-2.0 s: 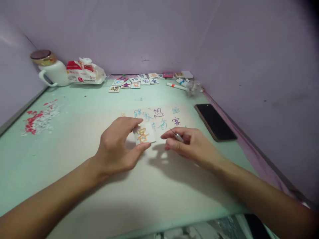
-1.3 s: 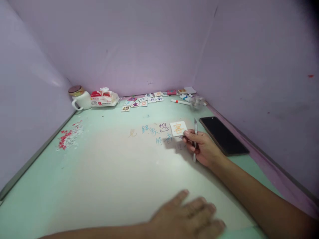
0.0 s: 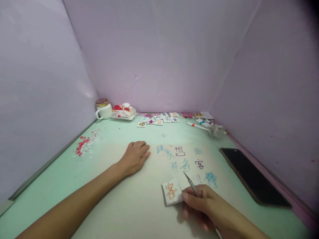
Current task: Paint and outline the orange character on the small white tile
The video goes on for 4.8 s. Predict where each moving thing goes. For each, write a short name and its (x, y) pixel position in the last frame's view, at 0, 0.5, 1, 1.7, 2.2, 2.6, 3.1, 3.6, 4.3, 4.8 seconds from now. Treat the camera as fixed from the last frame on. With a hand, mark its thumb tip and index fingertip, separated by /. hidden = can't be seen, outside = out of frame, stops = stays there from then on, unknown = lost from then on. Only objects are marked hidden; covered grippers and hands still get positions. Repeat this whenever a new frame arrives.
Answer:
small white tile with orange character: (172, 192) (176, 205) (177, 206) (177, 205) (176, 202) stops
silver craft knife: (200, 201) (207, 189) (204, 195) (218, 201) (217, 198) (212, 203) (208, 201) (196, 202) (190, 205) (189, 205)
left hand: (149, 152)/(151, 149) (152, 163)/(154, 154) (172, 220)/(176, 197) (172, 217)/(177, 197) (172, 213)/(175, 192) stops
right hand: (178, 194)/(188, 213) (192, 170)/(189, 185) (200, 183)/(200, 189) (204, 186)/(195, 182) (210, 195)/(200, 189) (208, 202)/(201, 203) (205, 202)/(197, 201) (204, 201)/(197, 202) (197, 204)/(198, 212) (196, 202)/(197, 214)

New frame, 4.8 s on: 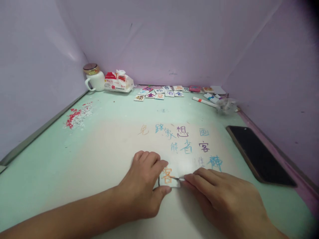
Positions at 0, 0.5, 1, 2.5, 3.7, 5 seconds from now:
silver craft knife: (183, 179) (182, 180) (184, 180) (183, 179) (181, 178) (221, 162)
right hand: (192, 177)/(190, 186) (202, 187)/(189, 193) (204, 185)/(195, 194) (193, 176)/(192, 189) (187, 173)/(189, 183) (205, 155)/(203, 158)

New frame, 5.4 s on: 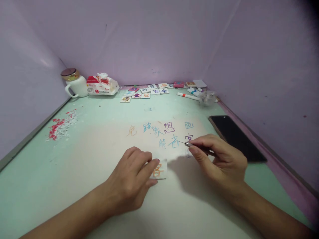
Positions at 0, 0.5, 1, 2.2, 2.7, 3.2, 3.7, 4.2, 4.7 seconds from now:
small white tile with orange character: (159, 169) (157, 172) (156, 173) (157, 178) (157, 178) (156, 175) (159, 177) (158, 180) (159, 177)
silver craft knife: (205, 150) (202, 150) (199, 150) (193, 150) (192, 149) (187, 167) (177, 169) (167, 177) (173, 166)
left hand: (151, 175)/(161, 164) (157, 182)/(158, 163) (110, 142)/(103, 166) (150, 180)/(157, 170) (150, 181)/(158, 169) (151, 184)/(157, 169) (159, 188)/(157, 168) (156, 176)/(158, 184) (153, 183)/(153, 162)
right hand: (191, 145)/(190, 148) (190, 145)/(188, 147) (191, 146)/(188, 148) (189, 141)/(185, 141) (188, 141)/(183, 141) (178, 165)/(174, 167) (178, 167)/(178, 171) (173, 175)/(169, 177) (179, 165)/(177, 167)

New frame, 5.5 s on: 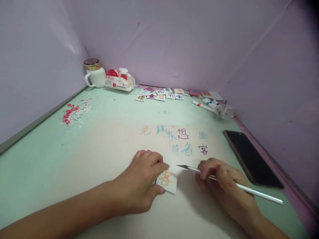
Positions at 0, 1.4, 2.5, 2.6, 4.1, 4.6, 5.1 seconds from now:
silver craft knife: (227, 182) (213, 172) (211, 172) (213, 172) (213, 177) (225, 172) (218, 175)
left hand: (159, 188)/(170, 174) (166, 191)/(173, 175) (166, 191)/(172, 175) (166, 191)/(172, 174) (166, 190)/(171, 174) (172, 192)/(167, 175) (169, 195)/(164, 177)
right hand: (211, 168)/(199, 175) (190, 173)/(184, 178) (189, 173)/(185, 180) (189, 173)/(185, 180) (189, 176)/(186, 185) (197, 169)/(191, 173) (191, 173)/(187, 182)

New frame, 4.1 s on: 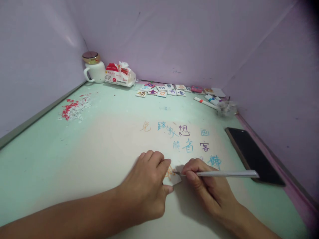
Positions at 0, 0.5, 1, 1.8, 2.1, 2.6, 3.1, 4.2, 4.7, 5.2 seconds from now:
silver craft knife: (215, 174) (227, 169) (221, 172) (212, 178) (211, 179) (205, 171) (207, 169) (208, 174) (223, 158) (220, 161)
left hand: (166, 186)/(171, 170) (173, 188)/(168, 171) (169, 191)/(165, 173) (165, 186)/(168, 172) (166, 186)/(168, 172) (166, 186)/(168, 171) (167, 186)/(168, 170) (167, 185)/(167, 171) (155, 173)/(172, 160) (159, 185)/(178, 166)
right hand: (190, 172)/(187, 181) (199, 165)/(193, 170) (193, 169)/(188, 179) (184, 176)/(179, 180) (184, 177)/(179, 183) (183, 170)/(182, 180) (186, 169)/(183, 181) (185, 171)/(181, 182) (208, 155)/(200, 159) (203, 159)/(194, 162)

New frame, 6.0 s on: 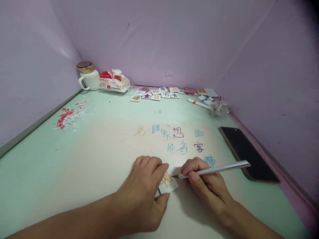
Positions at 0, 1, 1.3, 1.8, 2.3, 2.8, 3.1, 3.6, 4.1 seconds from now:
silver craft knife: (210, 171) (211, 168) (206, 169) (203, 167) (207, 165) (212, 174) (213, 185) (209, 186) (209, 193)
left hand: (163, 194)/(171, 170) (159, 196)/(167, 176) (160, 196)/(166, 177) (159, 196)/(167, 177) (161, 194)/(165, 178) (161, 194)/(162, 177) (162, 197)/(160, 179) (168, 201)/(160, 180) (168, 198)/(161, 181)
right hand: (189, 172)/(185, 181) (191, 172)/(185, 178) (186, 173)/(182, 180) (182, 173)/(181, 181) (188, 168)/(183, 177) (187, 172)/(184, 180) (182, 178)/(184, 189) (179, 180)/(180, 189) (178, 184)/(181, 197)

